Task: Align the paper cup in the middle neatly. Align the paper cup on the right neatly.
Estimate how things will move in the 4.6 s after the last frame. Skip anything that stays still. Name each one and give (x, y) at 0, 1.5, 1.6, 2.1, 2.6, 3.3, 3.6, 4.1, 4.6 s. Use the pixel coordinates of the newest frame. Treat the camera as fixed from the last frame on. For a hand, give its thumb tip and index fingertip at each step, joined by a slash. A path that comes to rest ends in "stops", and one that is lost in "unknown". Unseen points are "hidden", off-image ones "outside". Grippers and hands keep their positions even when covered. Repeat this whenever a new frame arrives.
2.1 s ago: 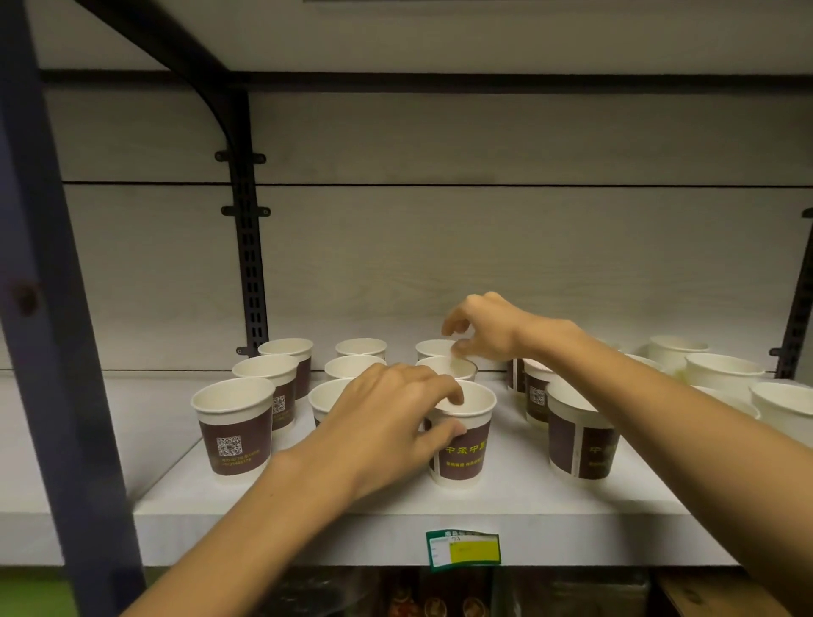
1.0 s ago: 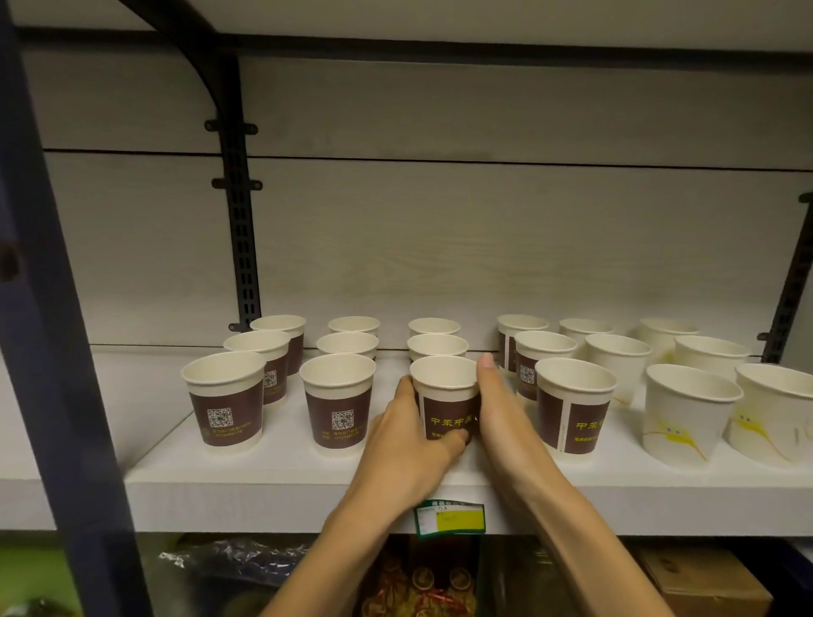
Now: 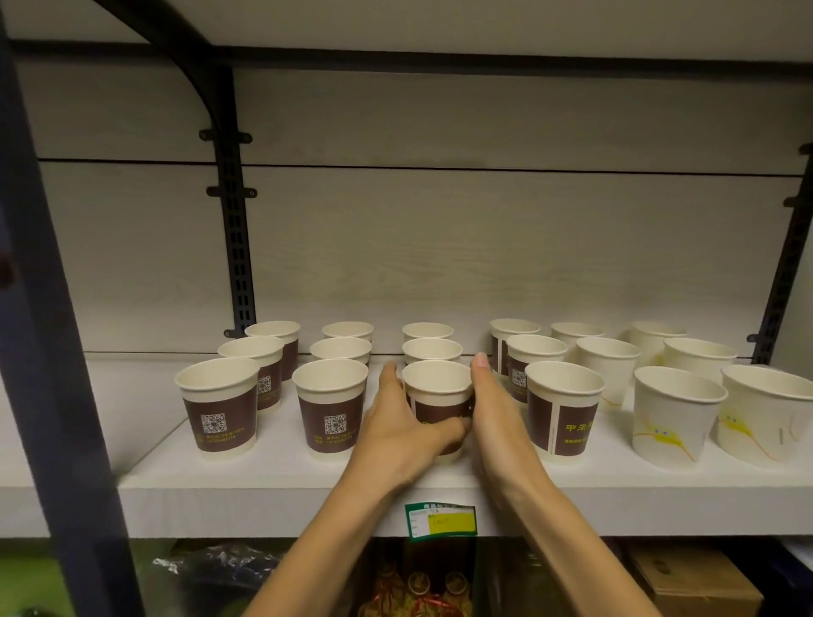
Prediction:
brown paper cup: (563, 410) (560, 411) (559, 409) (557, 413) (561, 412) (534, 407) (525, 403) (520, 404) (527, 405)
brown paper cup: (530, 366) (524, 357) (524, 356) (512, 359) (509, 358) stops
left hand: (477, 431)/(421, 371) (574, 387)/(559, 384) (572, 387)/(561, 385) (560, 392)/(552, 392) (581, 390)/(583, 348) (586, 440)/(517, 396) (583, 447)/(528, 391) (563, 454)/(530, 390) (582, 408)/(534, 353)
right hand: (467, 349)/(440, 356) (528, 338)/(517, 333) (524, 337)/(516, 332) (511, 342)/(501, 337) (516, 319)/(505, 304) (585, 330)/(531, 353) (575, 346)/(506, 374) (570, 345)/(508, 367) (582, 341)/(539, 364)

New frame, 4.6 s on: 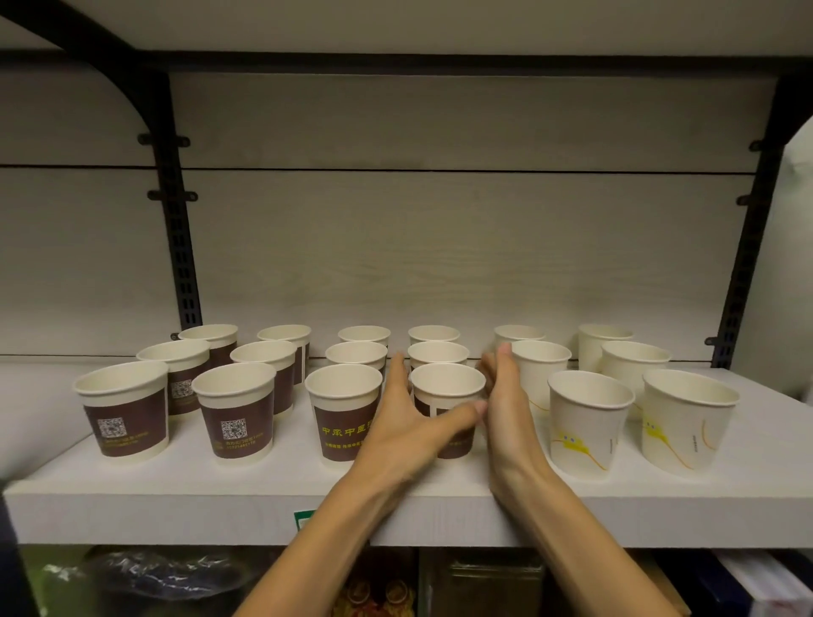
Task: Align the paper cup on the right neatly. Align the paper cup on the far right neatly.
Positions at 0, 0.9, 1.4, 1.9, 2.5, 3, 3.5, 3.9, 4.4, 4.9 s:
white paper cup with yellow pattern: (588, 421) (596, 424) (585, 413) (576, 410) (577, 408) (602, 415) (603, 415) (592, 419) (574, 416) (583, 420)
left hand: (485, 413)/(445, 356) (632, 386)/(590, 362) (610, 401)/(572, 393) (595, 406)/(567, 392) (591, 401)/(565, 392) (611, 402)/(586, 398) (623, 404)/(566, 329) (616, 456)/(510, 382) (609, 468)/(541, 403) (605, 409)/(549, 360)
right hand: (492, 345)/(445, 368) (583, 315)/(573, 295) (540, 343)/(525, 335) (537, 346)/(520, 338) (536, 343)/(519, 335) (537, 347)/(519, 339) (556, 295)/(544, 279) (634, 335)/(611, 317) (621, 355)/(553, 388) (638, 344)/(602, 335)

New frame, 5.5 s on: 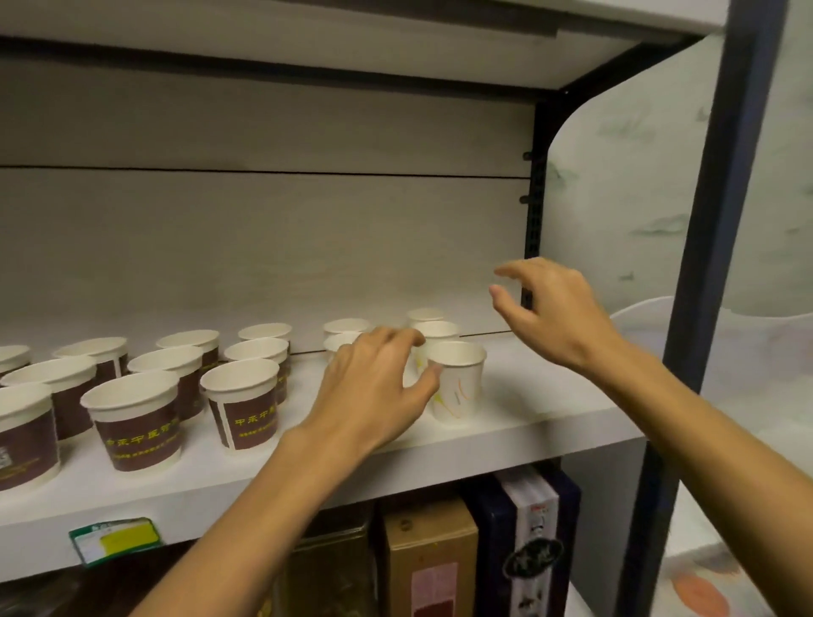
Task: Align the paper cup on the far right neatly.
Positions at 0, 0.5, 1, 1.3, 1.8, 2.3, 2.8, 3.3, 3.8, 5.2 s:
white paper cup with yellow pattern: (456, 379) (463, 377) (464, 376) (468, 375) stops
left hand: (440, 362)/(425, 337) (478, 373)/(459, 366) (470, 363)/(456, 366) (476, 362)/(461, 365) (478, 366)/(471, 354) (478, 405)/(433, 368) (490, 409)/(456, 364) (479, 411)/(460, 369) (487, 408)/(457, 368) (485, 407)/(456, 361)
right hand: (492, 289)/(496, 272) (455, 307)/(449, 306) (433, 324)/(423, 323) (435, 326)/(423, 319) (440, 316)/(431, 312) (474, 307)/(466, 303) (476, 326)/(441, 345) (481, 323)/(439, 343) stops

